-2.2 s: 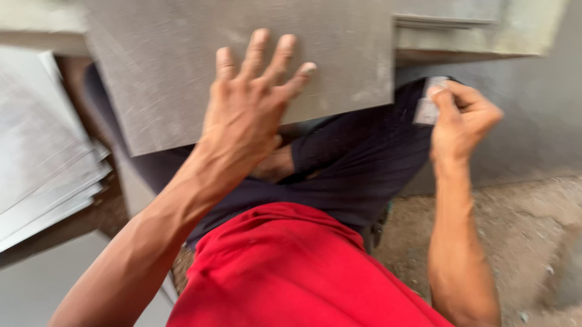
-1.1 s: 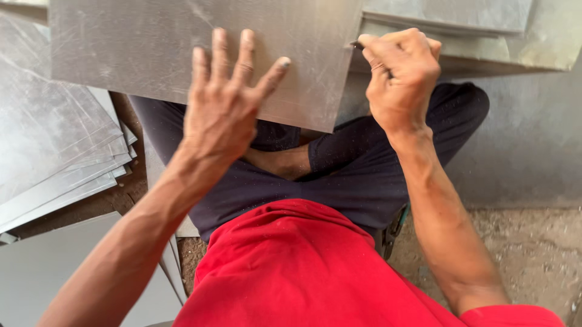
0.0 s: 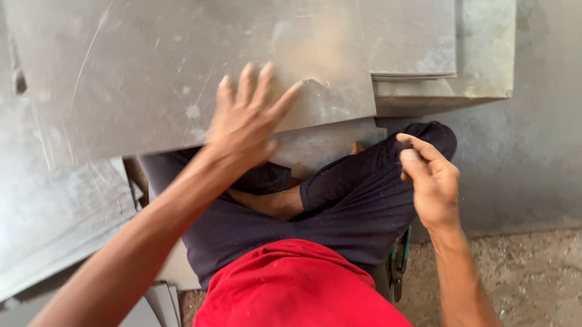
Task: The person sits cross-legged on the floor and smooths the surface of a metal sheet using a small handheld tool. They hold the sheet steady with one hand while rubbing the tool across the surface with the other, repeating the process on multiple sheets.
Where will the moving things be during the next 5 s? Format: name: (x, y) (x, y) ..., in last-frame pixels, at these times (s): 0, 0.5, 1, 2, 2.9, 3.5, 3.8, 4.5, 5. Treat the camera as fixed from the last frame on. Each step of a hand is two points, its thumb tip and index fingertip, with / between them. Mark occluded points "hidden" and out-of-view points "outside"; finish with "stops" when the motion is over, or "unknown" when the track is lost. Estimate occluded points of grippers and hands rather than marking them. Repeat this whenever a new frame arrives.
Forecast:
small flat scraper blade: (406, 150) (351, 106) (354, 153) (429, 158) (367, 157) (324, 130) (336, 102) (354, 135) (315, 162)
scratched metal sheet with pale spots: (195, 64) (200, 95) (213, 93) (244, 97) (225, 88) (188, 83) (202, 87) (230, 88) (218, 99)
left hand: (270, 138)/(301, 74) (259, 165)/(299, 139) (257, 165)/(300, 137) (282, 143)/(325, 115) (267, 140)/(310, 115) (264, 142)/(289, 103) (267, 146)/(296, 106) (246, 154)/(279, 106) (230, 170)/(258, 136)
right hand: (405, 152)/(401, 136) (348, 123)/(353, 119) (357, 165)/(365, 168) (432, 153)/(423, 147) (369, 138)/(374, 141) (340, 130)/(324, 126) (342, 102)/(331, 96) (358, 152)/(362, 140) (321, 134)/(317, 132)

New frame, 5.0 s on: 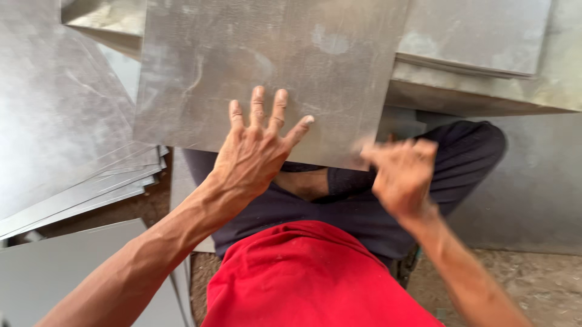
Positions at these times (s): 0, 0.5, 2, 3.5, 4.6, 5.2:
small flat scraper blade: (362, 148) (369, 182) (416, 163) (377, 100) hidden (226, 169)
scratched metal sheet with pale spots: (268, 64) (296, 73) (282, 71) (233, 96) (257, 44) (49, 75)
left hand: (267, 143)/(303, 111) (298, 133)/(346, 95) (279, 121)/(329, 96) (281, 132)/(314, 115) (221, 140)/(224, 144) (86, 178)/(93, 163)
right hand: (374, 119)/(370, 116) (380, 183)/(379, 190) (412, 139)/(418, 135) (373, 108)/(374, 94) (351, 150)/(362, 150) (207, 184)/(211, 178)

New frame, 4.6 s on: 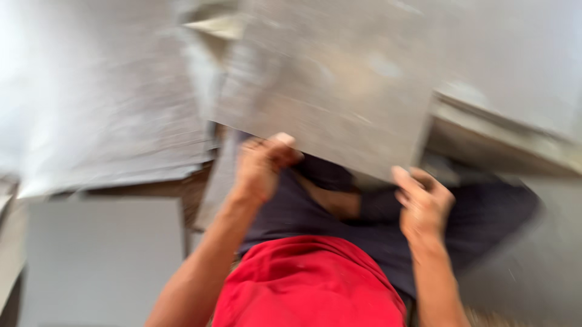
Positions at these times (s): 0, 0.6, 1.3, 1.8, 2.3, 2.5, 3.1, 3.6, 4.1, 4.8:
small flat scraper blade: hidden (284, 164) (373, 192) (489, 228) (507, 168) (490, 143) (458, 188) (499, 186) (554, 223) (500, 225)
scratched metal sheet with pale spots: (332, 68) (156, 60) (218, 108) stops
metal sheet with crease line: (509, 55) (509, 55) (473, 25) (478, 69) (342, 82) (345, 85) (348, 80) (358, 91) (363, 95) (356, 62)
left hand: (283, 139)/(284, 144) (158, 148)/(167, 137) outside (393, 121)/(444, 103) (370, 162)/(435, 150) (367, 168)/(428, 149) (379, 172)/(433, 141) (407, 160)/(462, 137) (402, 157)/(461, 135) (353, 127)/(409, 120)
right hand: (397, 173)/(407, 175) (266, 172)/(267, 170) (369, 191)/(360, 177) (511, 224)/(487, 207) (507, 179)/(518, 175) (498, 148)/(499, 144) (470, 189)/(470, 192) (492, 190)/(498, 186) (547, 226)/(543, 218) (493, 201)/(501, 197)

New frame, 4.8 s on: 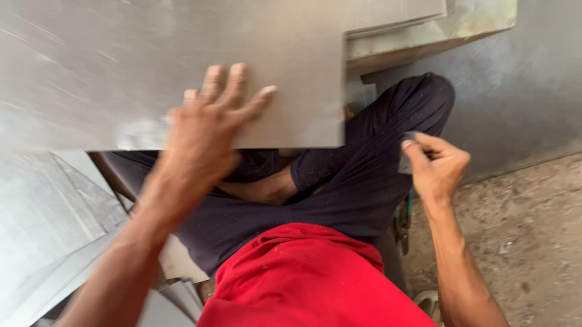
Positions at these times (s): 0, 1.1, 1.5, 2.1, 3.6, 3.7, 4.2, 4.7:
small flat scraper blade: (406, 153) (320, 181) (347, 109) (303, 157) (375, 116) (365, 133) (316, 96) (293, 74)
metal sheet with crease line: (168, 64) (176, 95) (164, 86) (194, 101) (226, 90) (240, 91) (174, 105) (157, 100)
left hand: (216, 136)/(267, 94) (223, 154)/(260, 130) (200, 118)/(225, 70) (222, 160)/(245, 122) (272, 138)/(305, 88) (275, 137)/(309, 87) (229, 165)/(252, 115) (230, 139)/(252, 99)
right hand: (391, 132)/(397, 122) (332, 187)/(334, 187) (350, 121)/(351, 106) (303, 136)/(291, 140) (378, 126)/(381, 114) (354, 126)/(354, 125) (324, 102)/(324, 93) (311, 86)/(299, 86)

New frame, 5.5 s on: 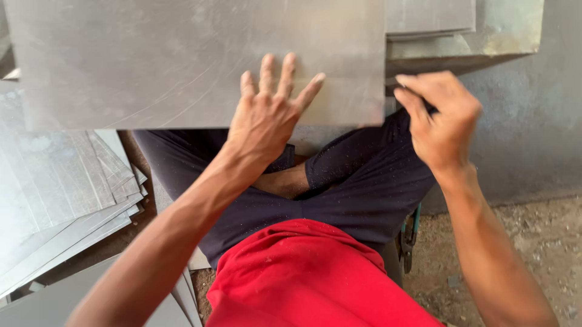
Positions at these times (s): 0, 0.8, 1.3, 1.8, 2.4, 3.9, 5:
small flat scraper blade: (396, 84) (360, 170) (378, 121) (391, 135) (404, 149) (358, 95) (379, 121)
metal sheet with crease line: (200, 55) (215, 55) (230, 62) (247, 61) (215, 64) (216, 70) (253, 84)
left hand: (276, 113)/(320, 72) (286, 142)/(320, 100) (299, 124)/(340, 82) (301, 122)/(342, 88) (267, 119)/(315, 92) (250, 119)/(277, 82) (292, 135)/(321, 92)
right hand: (400, 98)/(404, 90) (366, 159)/(361, 158) (362, 120)/(365, 119) (440, 141)/(431, 131) (399, 135)/(406, 128) (365, 110)/(368, 98) (380, 131)/(385, 126)

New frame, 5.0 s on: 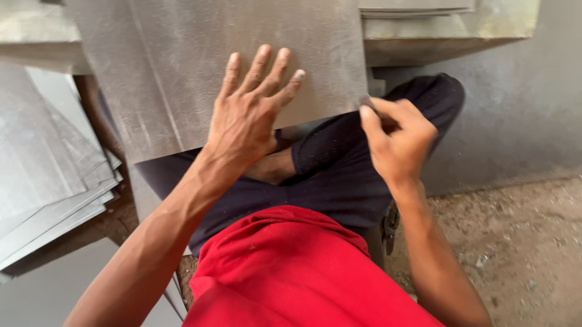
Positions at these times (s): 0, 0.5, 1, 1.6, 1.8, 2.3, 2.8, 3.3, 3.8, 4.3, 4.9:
small flat scraper blade: (367, 103) (396, 101) (363, 108) (322, 75) (303, 56) (301, 116) (235, 141) (167, 167) (330, 156) (396, 136) (400, 83)
metal sheet with crease line: (227, 59) (213, 57) (212, 53) (136, 59) (146, 58) (139, 52) (97, 55) outside outside stops
metal sheet with V-shaped stain: (414, 5) (414, 5) (414, 5) (414, 5) (414, 5) (414, 5) (414, 5) (414, 5) outside outside (176, 25)
left hand: (274, 118)/(305, 70) (251, 124)/(287, 74) (254, 115)/(292, 74) (184, 130)/(225, 92) (191, 128)/(231, 96) (185, 127)/(225, 88) (144, 130)/(154, 146) (135, 216)/(152, 207) outside (255, 50)/(291, 7) (258, 121)/(301, 78)
right hand: (368, 114)/(373, 108) (389, 76)/(388, 74) (359, 109)/(365, 99) (336, 93)/(337, 83) (309, 59)/(300, 61) (305, 111)/(298, 108) (288, 135)/(297, 140) (147, 175)/(153, 169) (318, 155)/(313, 146) (399, 132)/(390, 118) (401, 93)/(411, 75)

